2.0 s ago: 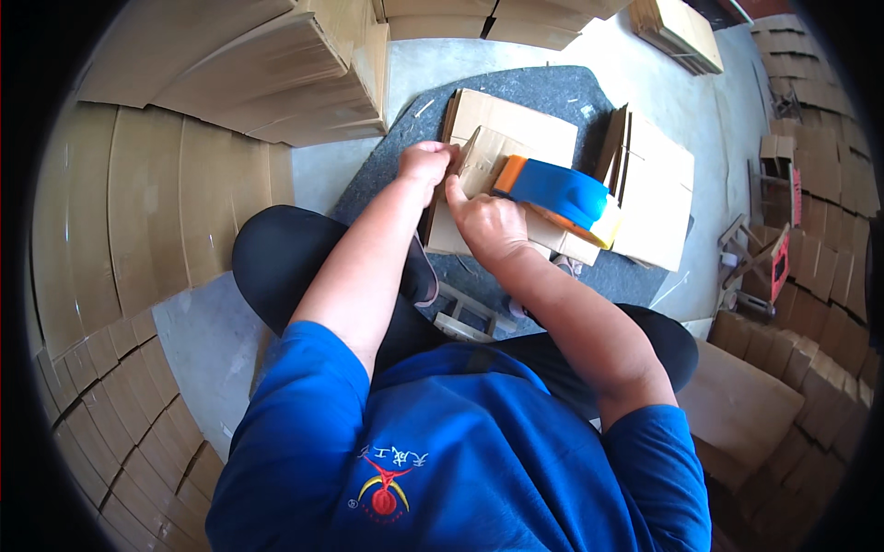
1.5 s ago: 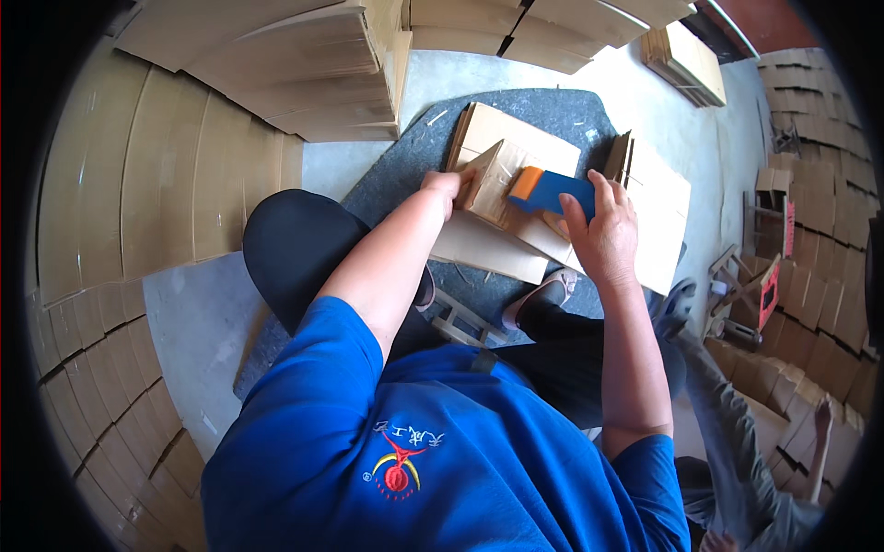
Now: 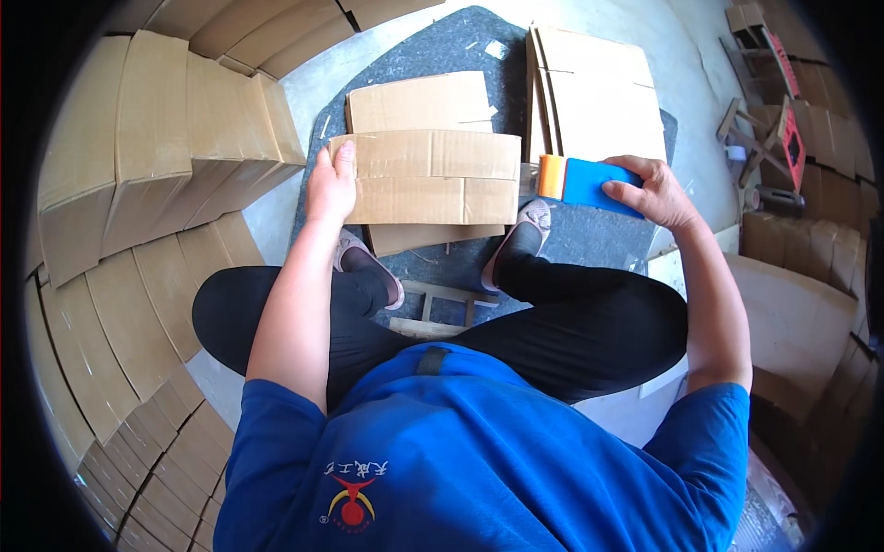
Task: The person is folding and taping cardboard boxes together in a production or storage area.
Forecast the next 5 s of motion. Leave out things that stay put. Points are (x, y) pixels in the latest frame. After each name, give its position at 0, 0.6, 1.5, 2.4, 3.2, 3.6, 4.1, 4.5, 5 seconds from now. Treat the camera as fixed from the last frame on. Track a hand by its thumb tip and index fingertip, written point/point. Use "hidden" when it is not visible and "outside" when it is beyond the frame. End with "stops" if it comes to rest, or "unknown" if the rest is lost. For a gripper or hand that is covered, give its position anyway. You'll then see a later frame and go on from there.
blue and orange tape dispenser: (591, 184) (569, 181) (547, 179) (560, 233) (579, 220) (571, 237) (499, 228) (522, 250) (558, 394)
brown cardboard box: (425, 177) (425, 175) (428, 172) (418, 167) (422, 158) (421, 156) (422, 162) (423, 154) (77, 359)
left hand: (346, 143)/(335, 147) (525, 192)/(502, 130) (511, 216)/(509, 134) (488, 212)/(505, 152) (366, 149)/(326, 126) (362, 146)/(345, 132) (385, 211)/(327, 144) (394, 214)/(344, 152) (269, 506)/(126, 457)
right hand: (603, 187)/(601, 168) (584, 184)/(585, 163) (560, 185)/(572, 181) (511, 231)/(512, 195) (525, 216)/(525, 152) (491, 214)/(521, 189) (474, 216)/(511, 198) (490, 214)/(506, 196) (620, 401)/(703, 263)

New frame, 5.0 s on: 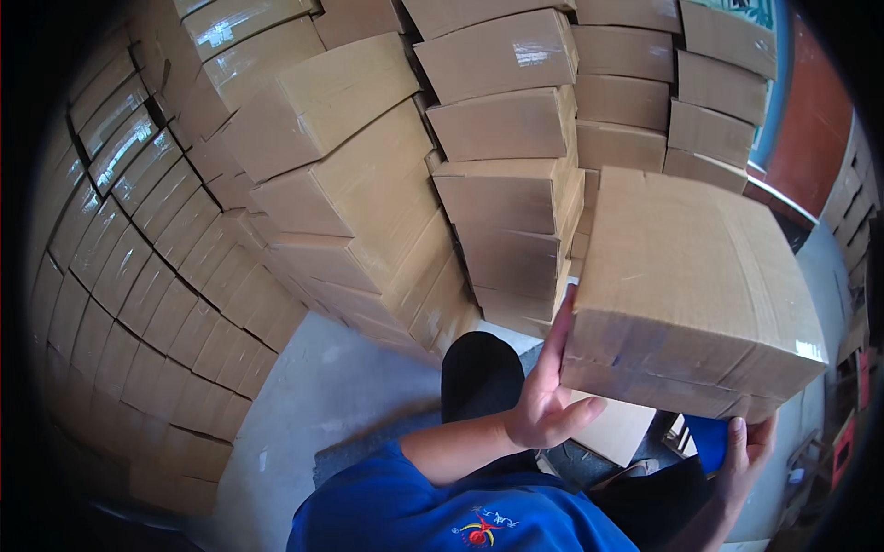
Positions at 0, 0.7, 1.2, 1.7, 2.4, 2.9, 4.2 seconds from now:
blue and orange tape dispenser: (709, 439) (396, 90) (561, 268) (723, 352) (766, 424) (740, 408) (730, 427)
brown cardboard box: (687, 294) (244, 34) (293, 41) hidden hidden hidden hidden
small folding stool: (549, 484) (549, 484) (549, 484) (549, 484) (558, 486) (531, 524) (524, 514)
left hand: (596, 403)/(565, 302) (235, 92)/(184, 99) (290, 67)/(250, 77) (592, 320)/(593, 298) (574, 508)/(542, 507) (542, 532)/(508, 540) (509, 534)/(510, 537)
right hand: (738, 414)/(759, 383) (369, 28)/(419, 3) (591, 211)/(605, 179) (755, 332)/(742, 333) (798, 410)/(786, 400) (749, 383)/(730, 380) (769, 439)/(755, 425)

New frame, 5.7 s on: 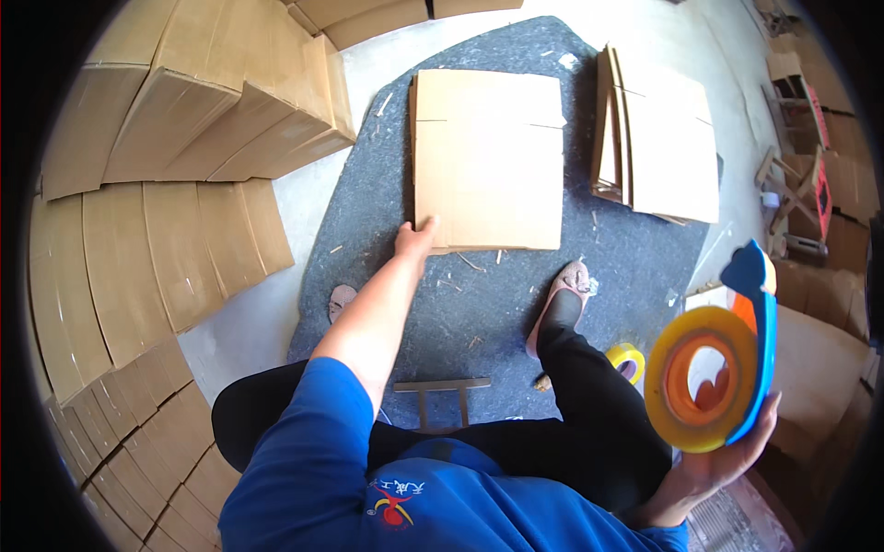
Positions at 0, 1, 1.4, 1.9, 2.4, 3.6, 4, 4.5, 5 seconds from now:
blue and orange tape dispenser: (716, 362) (714, 372) (715, 365) (721, 389) (732, 393) (738, 454) (722, 433) (706, 419) (676, 472)
stack of flattened cardboard boxes: (488, 161) (468, 246) (465, 256) (465, 256) (470, 245) (510, 304) (544, 293) (533, 289) (533, 289)
small folding stool: (442, 400) (442, 400) (442, 400) (442, 400) (442, 400) (442, 400) (442, 400) (440, 406) (423, 366)
left hand: (435, 218)/(418, 221) (409, 286)/(391, 282) (291, 283)/(273, 283) (302, 252)/(300, 237) (421, 230)/(392, 215) (477, 303)/(470, 271) (502, 248)/(486, 234) (455, 438)/(424, 441) (428, 404)/(389, 392)
right hand: (773, 409)/(763, 380) (778, 420)/(765, 394) (771, 413)/(766, 375) (763, 430)/(762, 388) (765, 443)/(770, 394) (749, 493)/(764, 466) (741, 484)/(745, 458) (732, 420)/(731, 415) (708, 470)/(707, 475)

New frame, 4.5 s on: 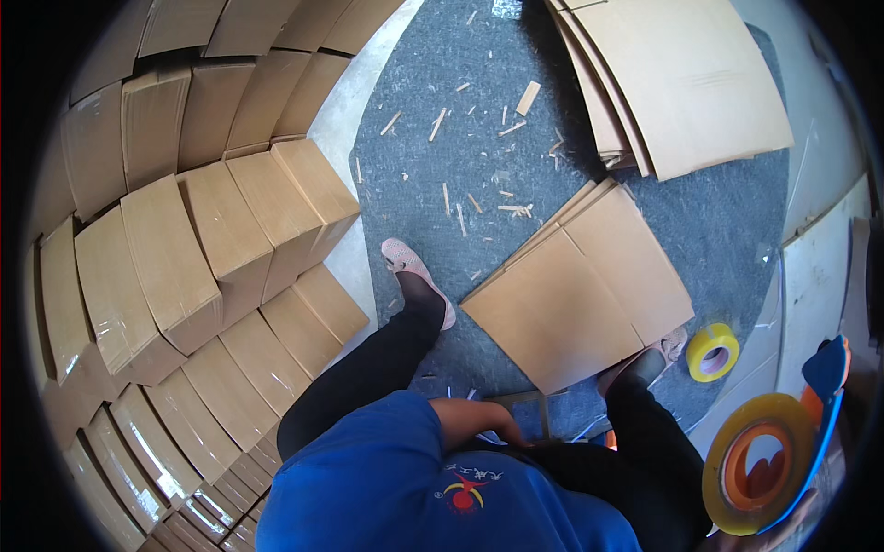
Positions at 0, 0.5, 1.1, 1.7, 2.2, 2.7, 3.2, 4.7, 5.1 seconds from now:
blue and orange tape dispenser: (773, 450) (719, 515) (710, 501) (704, 474) (703, 475) (700, 470) (687, 479) (681, 491) (686, 478)
small folding stool: (522, 417) (490, 390) (497, 387) stops
dark grey felt mat: (518, 207) (518, 207) (518, 207) (519, 181) (524, 179) (526, 174) (537, 175) (566, 176) (558, 167)
left hand: (536, 446)/(515, 446) (497, 425)/(469, 414) (415, 157)/(404, 141) (415, 183)/(384, 165) (438, 222)/(434, 200) (424, 179)/(372, 135) (420, 160)/(395, 135) (493, 121)/(479, 98) (467, 112)/(453, 102)
right hand: (796, 464)/(808, 439) (745, 528)/(762, 516) outside/(728, 528) (723, 543)/(741, 497) (724, 540)/(741, 496) (723, 529)/(745, 482) (710, 541)/(736, 491) (702, 550)/(732, 503) (715, 533)/(741, 485)

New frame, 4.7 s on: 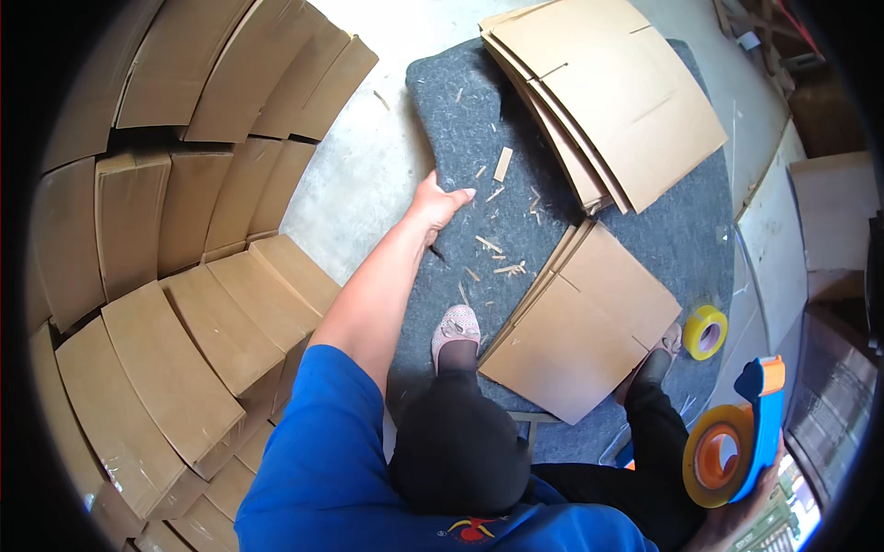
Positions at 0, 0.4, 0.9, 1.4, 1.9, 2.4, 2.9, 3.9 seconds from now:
blue and orange tape dispenser: (733, 442) (733, 430) (741, 430) (740, 428) (748, 473) (747, 484) (743, 490) (636, 436)
brown cardboard box: hidden hidden hidden hidden (603, 344) (579, 324) (611, 367) (616, 401)
dark grey felt mat: (546, 228) (534, 221) (535, 225) (535, 233) (521, 293) stops
left hand: (473, 191)/(451, 171) (443, 187)/(423, 177) (505, 227)/(488, 181) (504, 184)/(475, 144) (522, 270)/(519, 252) (511, 357)/(491, 327) (567, 402)/(565, 382) (615, 426)/(609, 389)
right hand: (774, 469)/(777, 428) (777, 452)/(777, 413) (780, 446)/(775, 414) (783, 460)/(783, 419) (769, 518)/(781, 480) (755, 531)/(769, 499) (758, 514)/(777, 485) (629, 432)/(634, 406)

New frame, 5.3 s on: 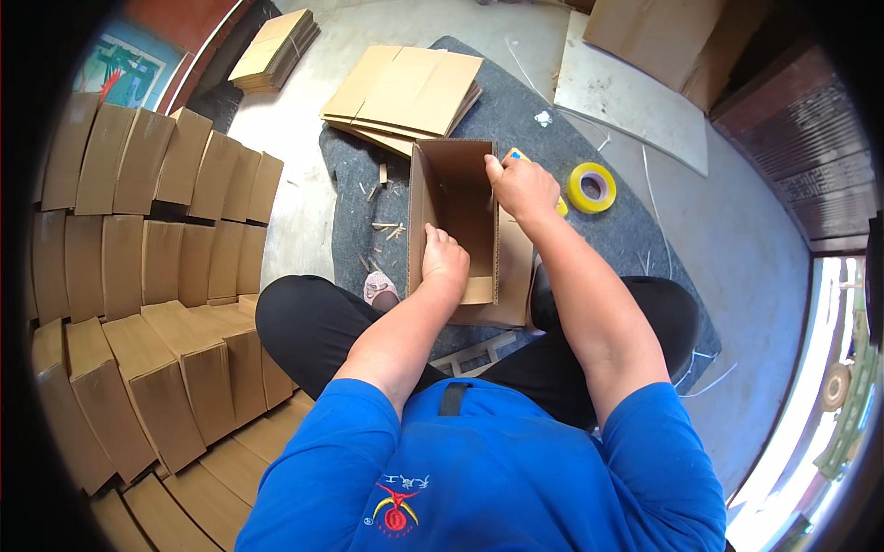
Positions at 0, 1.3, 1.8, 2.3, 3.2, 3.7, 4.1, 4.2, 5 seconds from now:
blue and orange tape dispenser: (536, 182) (539, 177) (556, 217) (546, 281) (575, 244) (546, 170) (517, 201) (515, 201) (539, 181)
brown cardboard box: (454, 221) (458, 227) (460, 226) (462, 228) (460, 233) (460, 235) (462, 235) (459, 236) (455, 240)
left hand: (455, 261)/(449, 246) (502, 226)/(466, 183) (474, 228)/(456, 189) (474, 181)/(461, 177) (466, 181)/(460, 161) (450, 221)/(463, 160) (451, 223)/(460, 158) (452, 220)/(455, 154) (448, 231)/(454, 166)
right hand: (490, 158)/(505, 175) (476, 157)/(504, 173) (470, 193)/(506, 196) (484, 303)/(496, 248) (486, 250)/(513, 238) (485, 220)/(497, 187) (488, 208)/(500, 177) (484, 205)/(497, 177) (481, 216)/(489, 176)

